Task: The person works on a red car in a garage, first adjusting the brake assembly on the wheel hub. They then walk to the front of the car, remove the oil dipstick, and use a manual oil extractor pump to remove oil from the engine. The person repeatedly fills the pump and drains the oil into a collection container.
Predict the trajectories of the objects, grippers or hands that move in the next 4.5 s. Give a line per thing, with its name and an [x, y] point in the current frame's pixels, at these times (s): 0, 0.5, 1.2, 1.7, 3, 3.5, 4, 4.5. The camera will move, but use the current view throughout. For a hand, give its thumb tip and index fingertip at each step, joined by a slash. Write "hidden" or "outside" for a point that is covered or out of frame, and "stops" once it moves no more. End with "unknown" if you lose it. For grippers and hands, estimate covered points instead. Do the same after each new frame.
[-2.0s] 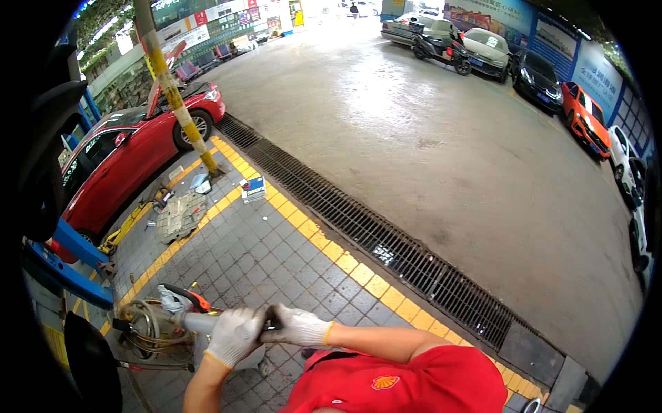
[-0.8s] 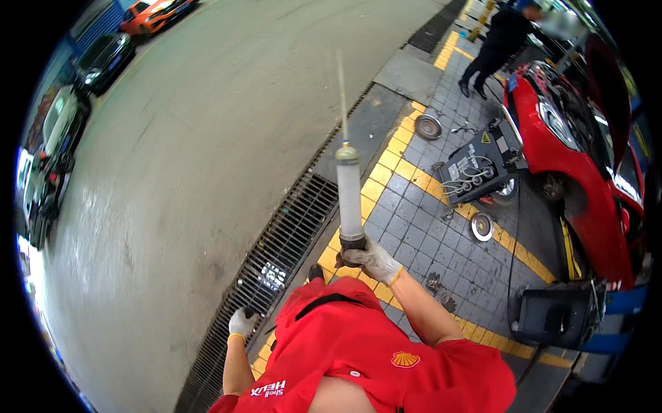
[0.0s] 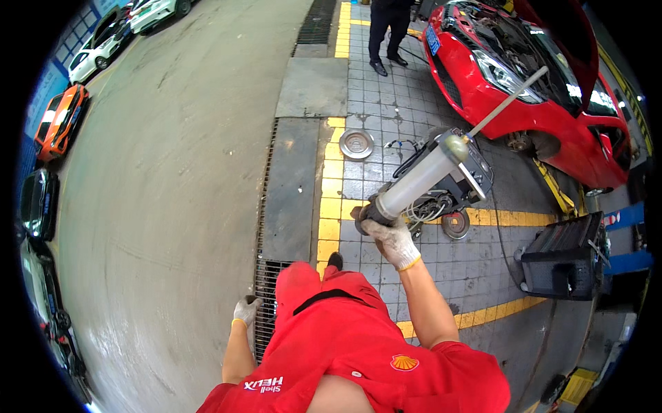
translucent syringe-style fluid extractor pump: [417, 182] [456, 98] [489, 71] [514, 72] [540, 62] [542, 61] stops
left hand: [259, 300]/[256, 300] [265, 195]/[261, 200] [358, 73]/[353, 75] [429, 52]/[426, 54] [534, 51]/[533, 63] [542, 56]/[543, 68] [547, 54]/[552, 62] [549, 57]/[553, 58]
right hand: [363, 226]/[370, 202] [404, 101]/[413, 96] [458, 55]/[466, 62] [488, 57]/[496, 65] [528, 64]/[538, 68] [536, 58]/[545, 63] [549, 55]/[551, 58] [547, 55]/[549, 59]

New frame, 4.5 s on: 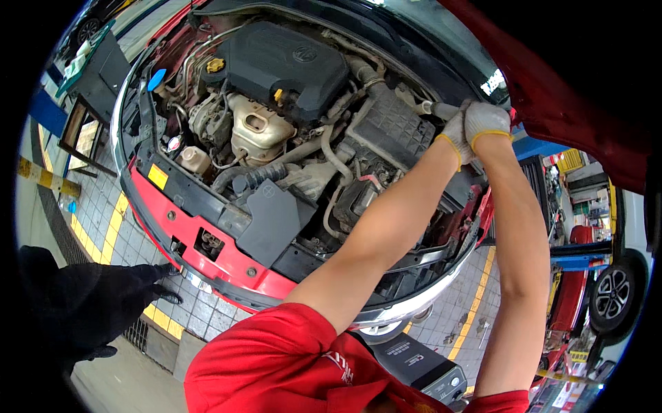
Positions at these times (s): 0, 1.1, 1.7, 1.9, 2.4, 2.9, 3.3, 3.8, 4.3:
translucent syringe-style fluid extractor pump: [449, 113] [451, 122] [442, 115] [442, 112] [446, 120] [449, 122] [451, 123] [465, 160] [450, 201]
left hand: [468, 102]/[486, 105] [468, 114]/[479, 118] [462, 105]/[472, 109] [464, 106]/[474, 110] [464, 109]/[472, 111] [468, 113]/[475, 114] [468, 114]/[478, 118] [486, 165]/[487, 178] [457, 218]/[440, 217]
right hand: [472, 115]/[473, 113] [472, 137]/[475, 137] [470, 135]/[473, 130] [490, 146]/[491, 141] [515, 157]/[520, 152] [524, 170]/[517, 158] [522, 177]/[520, 165] [512, 264]/[512, 246] [429, 302]/[433, 288]

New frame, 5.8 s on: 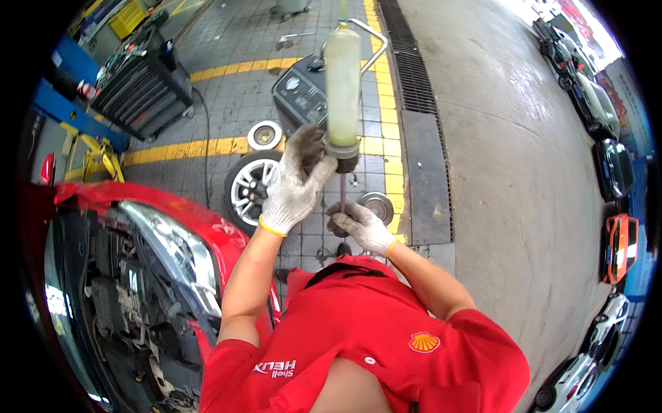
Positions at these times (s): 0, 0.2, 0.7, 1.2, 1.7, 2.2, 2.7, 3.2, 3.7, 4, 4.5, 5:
translucent syringe-style fluid extractor pump: [342, 95] [449, 88] [493, 93] [449, 15] outside outside outside outside outside outside outside outside
left hand: [325, 161]/[313, 128] [359, 155]/[349, 141] [399, 83]/[394, 76] [395, 37]/[387, 31] [395, 3]/outside outside outside outside outside outside outside outside
right hand: [335, 215]/[329, 214] [411, 183]/[403, 181] [458, 144]/[452, 144] [448, 52]/[442, 55] [426, 7]/[421, 9] outside outside outside outside outside outside outside

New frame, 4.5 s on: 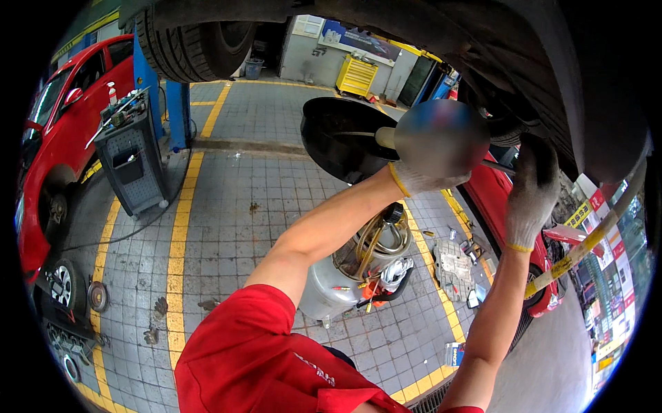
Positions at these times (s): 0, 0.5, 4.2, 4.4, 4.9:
translucent syringe-style fluid extractor pump: [391, 138] [395, 141] hidden [454, 138] [435, 122]
left hand: [469, 161]/[474, 149] [468, 159]/[468, 140] [471, 105]/[477, 86] [459, 110]/[462, 85] [451, 86]/[456, 63]
right hand: [524, 154]/[527, 138] [493, 131]/[498, 122] [462, 93]/[477, 91] [502, 112]/[508, 102] [498, 77]/[507, 66]

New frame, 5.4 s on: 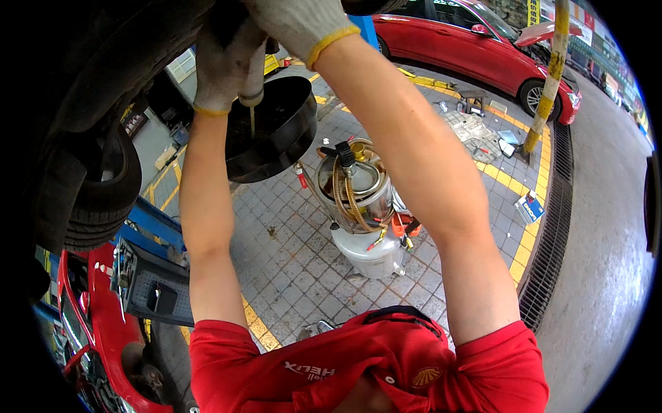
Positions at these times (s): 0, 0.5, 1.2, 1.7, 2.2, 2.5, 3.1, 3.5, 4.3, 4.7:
translucent syringe-style fluid extractor pump: [253, 70] [244, 57] [241, 58] [238, 53] [255, 60] [252, 66] [245, 75] [274, 37] [266, 48] [242, 40]
left hand: [245, 32]/[232, 10] [208, 13]/outside [250, 18]/[234, 9] [244, 9]/outside [253, 1]/outside [254, 5]/outside [265, 18]/outside [296, 36]/[284, 20] [273, 51]/[269, 44] [272, 45]/[246, 25]
right hand: outside outside [251, 4]/outside [238, 17]/outside outside outside outside outside outside outside

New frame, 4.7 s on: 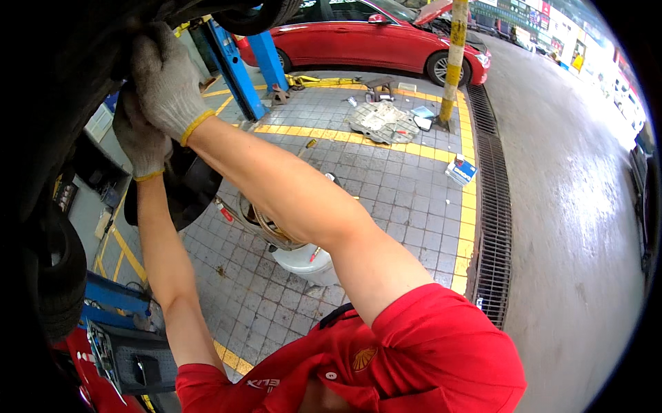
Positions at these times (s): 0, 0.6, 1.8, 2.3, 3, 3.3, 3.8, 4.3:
translucent syringe-style fluid extractor pump: [134, 98] [228, 169] [477, 398] [497, 377] outside outside hidden hidden
left hand: [164, 94]/[137, 80] [250, 178]/[235, 151] [470, 411]/[470, 397] [483, 393]/[476, 393] outside outside unknown
right hand: [140, 46]/[144, 35] [246, 172]/[263, 158] [465, 407]/[464, 406] outside outside outside unknown

